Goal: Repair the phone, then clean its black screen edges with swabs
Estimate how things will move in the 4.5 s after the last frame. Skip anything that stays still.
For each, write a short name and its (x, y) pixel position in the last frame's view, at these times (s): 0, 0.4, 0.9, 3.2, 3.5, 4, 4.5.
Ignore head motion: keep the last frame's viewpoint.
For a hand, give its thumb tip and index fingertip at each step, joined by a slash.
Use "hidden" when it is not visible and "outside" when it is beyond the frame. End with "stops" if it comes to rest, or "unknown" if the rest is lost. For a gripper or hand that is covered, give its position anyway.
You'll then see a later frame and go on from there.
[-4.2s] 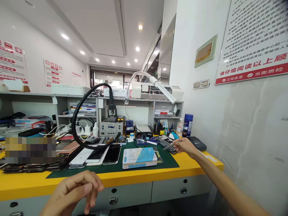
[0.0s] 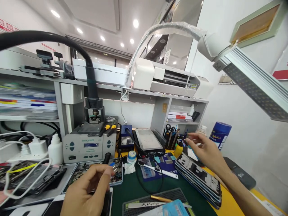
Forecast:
blue and white box: (166, 211) (166, 211) (166, 211) hidden hidden hidden outside
gold-handled craft knife: (162, 199) (162, 199) (162, 199) (161, 186) (152, 190) (186, 157) (169, 172)
left hand: (111, 168)/(108, 172) (108, 163)/(103, 180) (116, 171)/(110, 180) unknown
right hand: (185, 139)/(185, 136) (160, 162)/(161, 165) (165, 160)/(164, 157) (169, 184)/(157, 178) (159, 200)/(154, 197) (176, 174)/(176, 173) (166, 177)/(164, 171)

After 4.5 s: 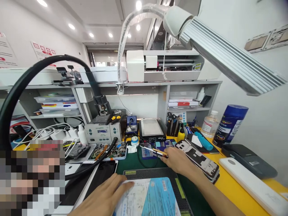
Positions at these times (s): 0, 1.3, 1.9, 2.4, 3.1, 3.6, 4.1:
gold-handled craft knife: (161, 153) (159, 172) (159, 172) (159, 172) (159, 172) (159, 172) hidden
green-stained white cloth: (131, 149) (140, 150) (149, 155) (154, 155) (146, 159) (146, 160) (149, 160)
left hand: outside/(136, 183) (141, 149)/(142, 148) (143, 152)/(143, 161) (146, 166)/(145, 153) (140, 151)/(138, 157) (134, 151)/(132, 153) (140, 149)/(143, 153)
right hand: (162, 158)/(162, 153) (158, 161)/(159, 161) (153, 152)/(156, 160) (154, 148)/(158, 156) (154, 155)/(160, 160) (155, 154)/(160, 157) (150, 157)/(151, 156)

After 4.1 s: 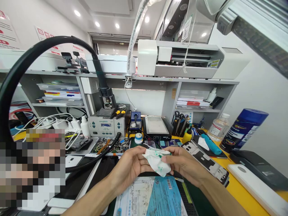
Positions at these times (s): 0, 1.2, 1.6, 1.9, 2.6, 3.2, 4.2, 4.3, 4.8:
green-stained white cloth: (158, 161) (157, 175) (159, 171) (164, 174) (148, 165) (156, 160) (161, 167) (161, 168) (158, 163)
left hand: (147, 148)/(151, 153) (146, 166)/(146, 167) (146, 161)/(151, 159) (154, 164)/(155, 166) (154, 147)/(145, 162) (148, 142)/(140, 154) (153, 158)/(151, 147) stops
right hand: (158, 158)/(158, 156) (158, 169)/(153, 167) (161, 166)/(168, 173) (159, 159)/(168, 175) (154, 166)/(153, 159) (161, 152)/(164, 162) (166, 153)/(165, 159) (167, 156)/(165, 159) (169, 158)/(167, 166)

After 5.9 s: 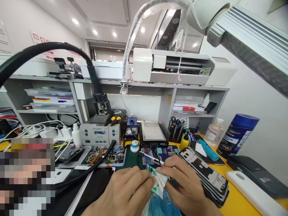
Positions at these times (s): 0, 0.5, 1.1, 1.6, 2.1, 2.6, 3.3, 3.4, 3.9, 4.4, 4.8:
green-stained white cloth: (157, 181) (156, 185) (157, 178) (158, 185) (147, 177) (144, 174) (132, 159) (133, 158) (131, 164) stops
black-screen smartphone: (95, 189) (95, 189) (95, 189) (95, 189) (95, 189) (95, 189) (95, 189) (95, 189) (95, 189) outside outside
left hand: (148, 185)/(155, 181) (150, 188)/(156, 185) (152, 194)/(156, 191) (147, 184)/(158, 176) (146, 155)/(144, 172) (145, 157)/(137, 166) (134, 152)/(132, 146) (135, 154)/(134, 147) (116, 170)/(117, 162) outside outside
right hand: (166, 172)/(158, 173) (164, 175)/(155, 174) (167, 171)/(160, 171) (162, 177)/(156, 179) (156, 172)/(157, 182) (157, 162)/(157, 170) (164, 151)/(162, 154) (164, 151)/(162, 153) (165, 150)/(165, 156) (162, 155)/(162, 163) (161, 156)/(162, 161)

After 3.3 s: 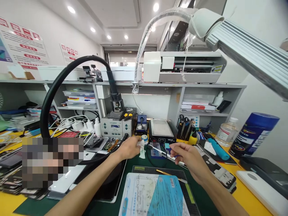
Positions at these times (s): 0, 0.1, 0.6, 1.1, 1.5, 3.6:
black-screen smartphone: (111, 183) (111, 183) (111, 183) (110, 179) (107, 184) (152, 169)
left hand: (143, 144)/(142, 139) (144, 145)/(144, 140) (130, 154)/(130, 149) (108, 210)/(111, 185) (102, 212)/(108, 199) (142, 171)/(143, 148)
right hand: (170, 144)/(168, 146) (170, 143)/(169, 146) (171, 142)/(171, 147) (167, 145)/(168, 153) (167, 147)/(168, 151) (159, 170)/(160, 173)

